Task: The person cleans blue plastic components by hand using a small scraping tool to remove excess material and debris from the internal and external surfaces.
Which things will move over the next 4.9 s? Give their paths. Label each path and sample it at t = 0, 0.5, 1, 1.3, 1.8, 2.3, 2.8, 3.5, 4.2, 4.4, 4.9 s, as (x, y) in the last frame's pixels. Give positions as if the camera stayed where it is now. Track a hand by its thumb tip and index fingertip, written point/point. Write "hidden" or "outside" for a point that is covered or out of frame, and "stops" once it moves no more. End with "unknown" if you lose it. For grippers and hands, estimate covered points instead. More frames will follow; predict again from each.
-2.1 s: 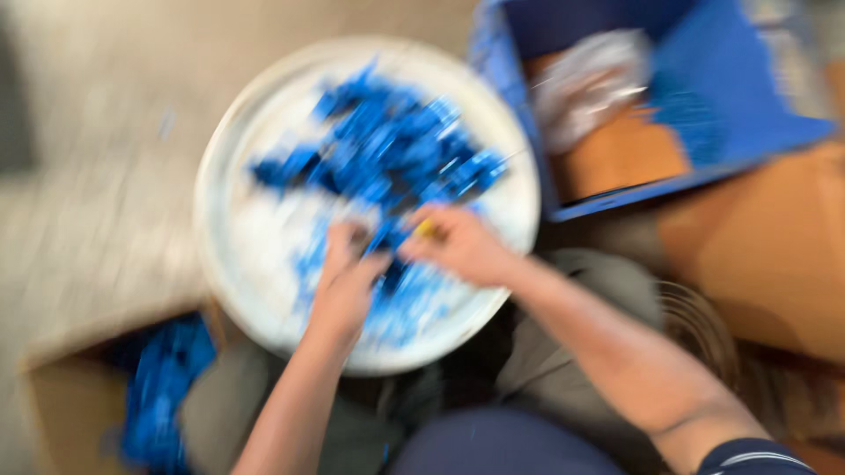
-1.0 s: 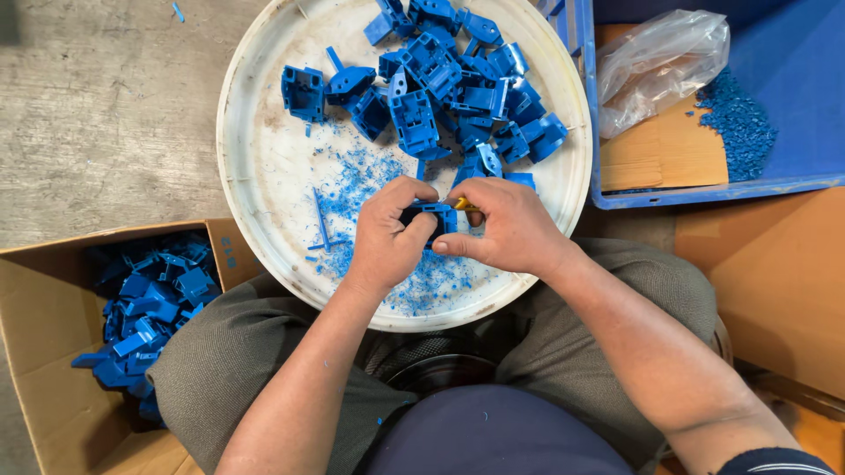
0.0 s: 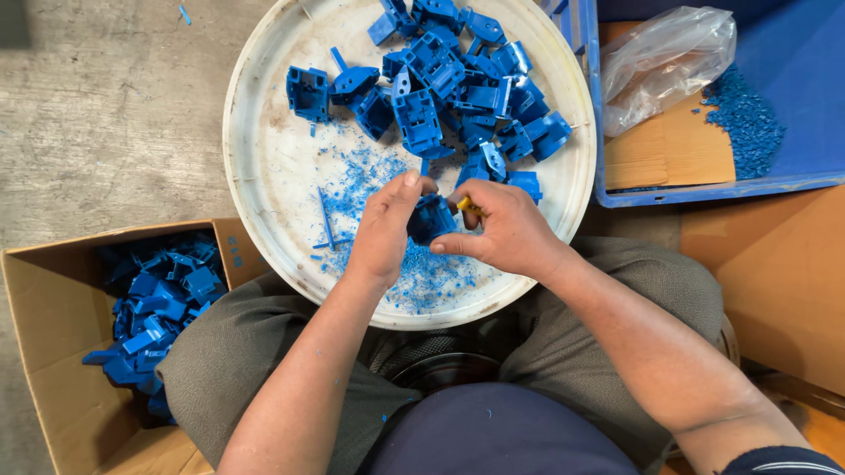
blue plastic housing component: (430, 220) (442, 207) (443, 209) (443, 208) (443, 203) (443, 206) (422, 223) stops
yellow-handled scraping knife: (463, 205) (479, 197) (475, 200) (476, 199) (478, 198) (474, 200) (450, 211) stops
left hand: (418, 181)/(437, 191) (429, 188)/(443, 181) (432, 189)/(442, 182) (431, 189)/(443, 179) (441, 194)/(437, 172) (428, 184)/(437, 184) (417, 176)/(418, 181) (421, 187)/(422, 175) stops
right hand: (431, 254)/(454, 212) (446, 231)/(461, 203) (443, 234)/(453, 203) (445, 234)/(457, 204) (447, 232)/(455, 205) (442, 234)/(451, 206) (421, 267)/(443, 210) stops

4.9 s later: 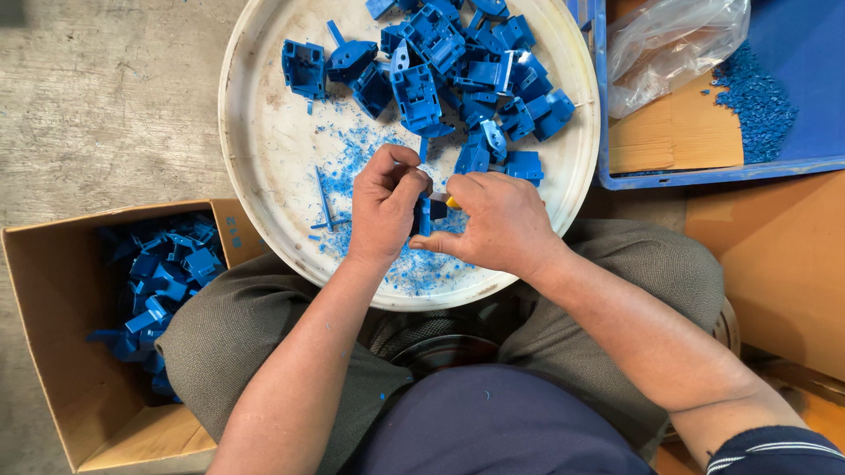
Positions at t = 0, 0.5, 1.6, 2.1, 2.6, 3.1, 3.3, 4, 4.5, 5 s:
blue plastic housing component: (424, 214) (423, 213) (422, 215) (420, 210) (422, 212) (418, 201) (426, 209) (422, 200) (423, 203) (423, 190)
yellow-handled scraping knife: (452, 202) (450, 200) (449, 210) (447, 216) (448, 208) (445, 204) (450, 215) (449, 207) (450, 213) (467, 188)
left hand: (421, 175)/(419, 166) (418, 173)/(417, 168) (419, 177)/(416, 170) (413, 172)/(411, 161) (416, 172)/(413, 162) (414, 169)/(412, 158) (416, 164)/(417, 156) (414, 163)/(410, 154) (413, 162)/(410, 155) (405, 150)/(414, 154)
right hand: (416, 251)/(459, 209) (417, 248)/(456, 202) (416, 252)/(461, 219) (410, 248)/(458, 225) (415, 254)/(454, 217) (415, 244)/(457, 215) (415, 242)/(459, 221) (412, 239)/(459, 214) (411, 240)/(460, 220) (435, 205)/(456, 197)

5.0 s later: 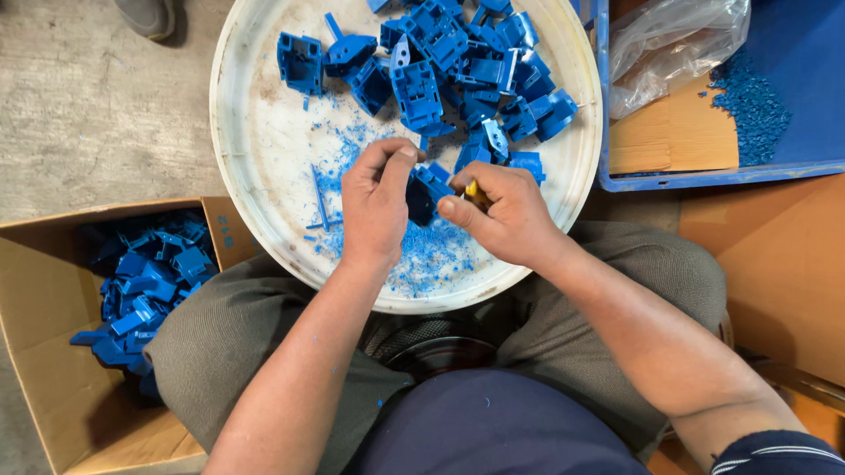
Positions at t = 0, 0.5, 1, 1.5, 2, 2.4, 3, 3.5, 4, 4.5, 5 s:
blue plastic housing component: (426, 193) (428, 201) (428, 205) (428, 204) (429, 206) (415, 188) (423, 167) (423, 166) (411, 199) stops
yellow-handled scraping knife: (471, 191) (463, 186) (460, 187) (455, 189) (452, 206) (458, 202) (461, 186) (463, 194) (432, 204) stops
left hand: (408, 152)/(417, 155) (409, 151)/(416, 188) (414, 154)/(419, 190) (417, 154)/(420, 192) (425, 155)/(423, 194) (400, 145)/(407, 172) (416, 183)/(410, 180) (423, 176)/(415, 179) (387, 142)/(394, 176) (400, 146)/(396, 180) (401, 147)/(397, 181)
right hand: (439, 209)/(460, 201) (426, 234)/(462, 188) (422, 253)/(462, 192) (416, 250)/(462, 200) (420, 245)/(461, 213) (427, 220)/(469, 215) (425, 210)/(472, 203) (429, 202)/(471, 204) (440, 201)/(436, 196) (435, 210)/(434, 205) (433, 211)/(432, 204)

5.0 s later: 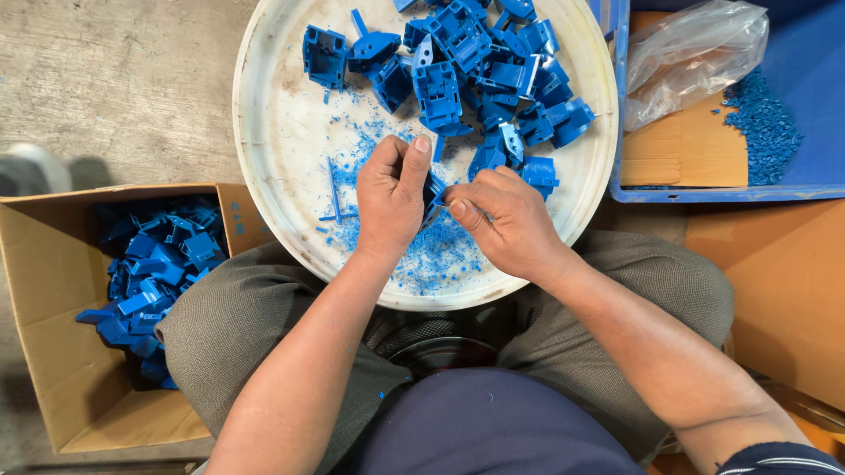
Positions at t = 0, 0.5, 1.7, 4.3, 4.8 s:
blue plastic housing component: (432, 195) (431, 193) (459, 174) (275, 126) (286, 114)
yellow-handled scraping knife: (446, 205) (451, 200) (489, 184) hidden hidden
left hand: (423, 142)/(415, 176) (426, 142)/(417, 176) (468, 143)/(446, 160) (254, 86)/(267, 87) (265, 73)/(277, 77)
right hand: (451, 208)/(449, 201) (445, 208)/(449, 194) (447, 222)/(475, 184) unknown

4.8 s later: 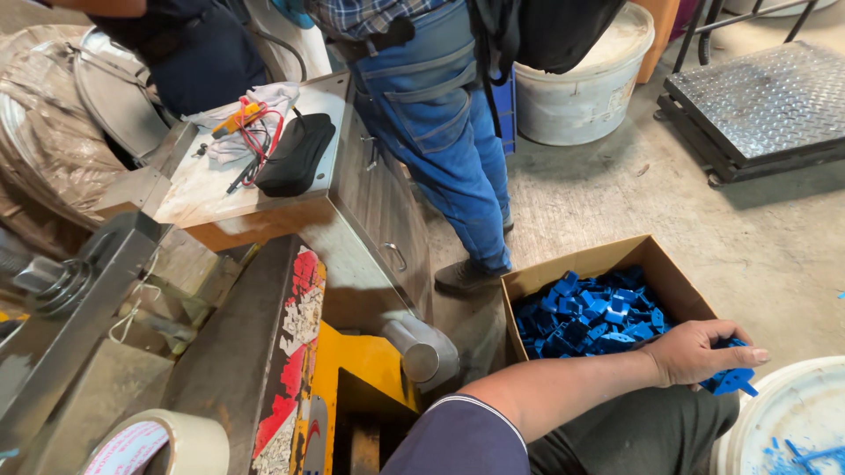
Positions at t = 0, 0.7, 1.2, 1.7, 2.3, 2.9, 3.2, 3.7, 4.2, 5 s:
blue plastic housing component: (729, 373) (747, 383) outside outside outside outside outside outside outside outside
left hand: (761, 356)/(751, 361) (778, 380)/(764, 362) outside outside outside outside outside outside outside outside

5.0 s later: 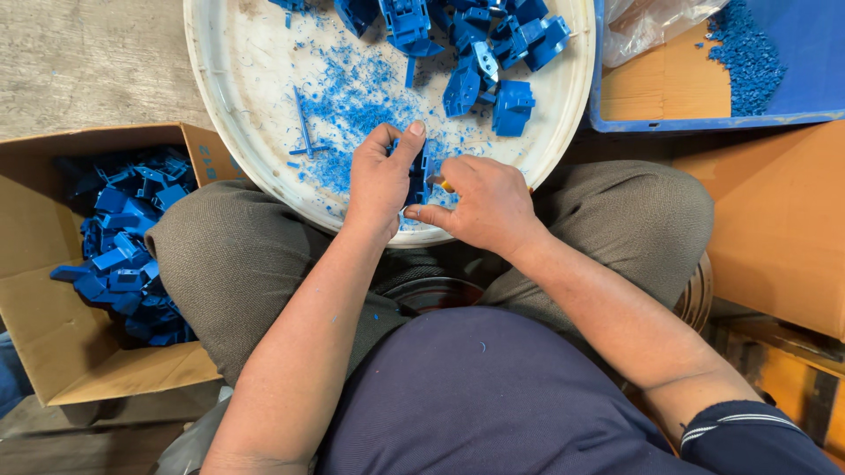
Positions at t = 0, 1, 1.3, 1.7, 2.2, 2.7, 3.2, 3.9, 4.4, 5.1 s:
blue plastic housing component: (417, 175) (411, 164) (414, 154) (414, 153) (415, 163) (426, 183) (417, 173) (419, 176) (414, 172) (411, 175)
yellow-handled scraping knife: (446, 185) (453, 178) (455, 171) (455, 174) (451, 168) (447, 161) (442, 191) (466, 176) (441, 179) (470, 174)
left hand: (415, 125)/(413, 153) (380, 117)/(389, 139) (376, 120)/(389, 133) (376, 120)/(389, 132) (383, 120)/(393, 138) (420, 135)/(415, 151) (405, 125)/(402, 144) (418, 131)/(413, 146) (407, 130)/(403, 142) (405, 135)/(401, 146)
right hand: (410, 217)/(446, 190) (415, 199)/(455, 191) (424, 182)/(454, 188) (425, 180)/(461, 192) (447, 161)/(453, 175) (447, 156)/(463, 160) (442, 193)/(455, 195) (441, 178)/(462, 167) (436, 178)/(448, 184) (444, 174)/(464, 167)

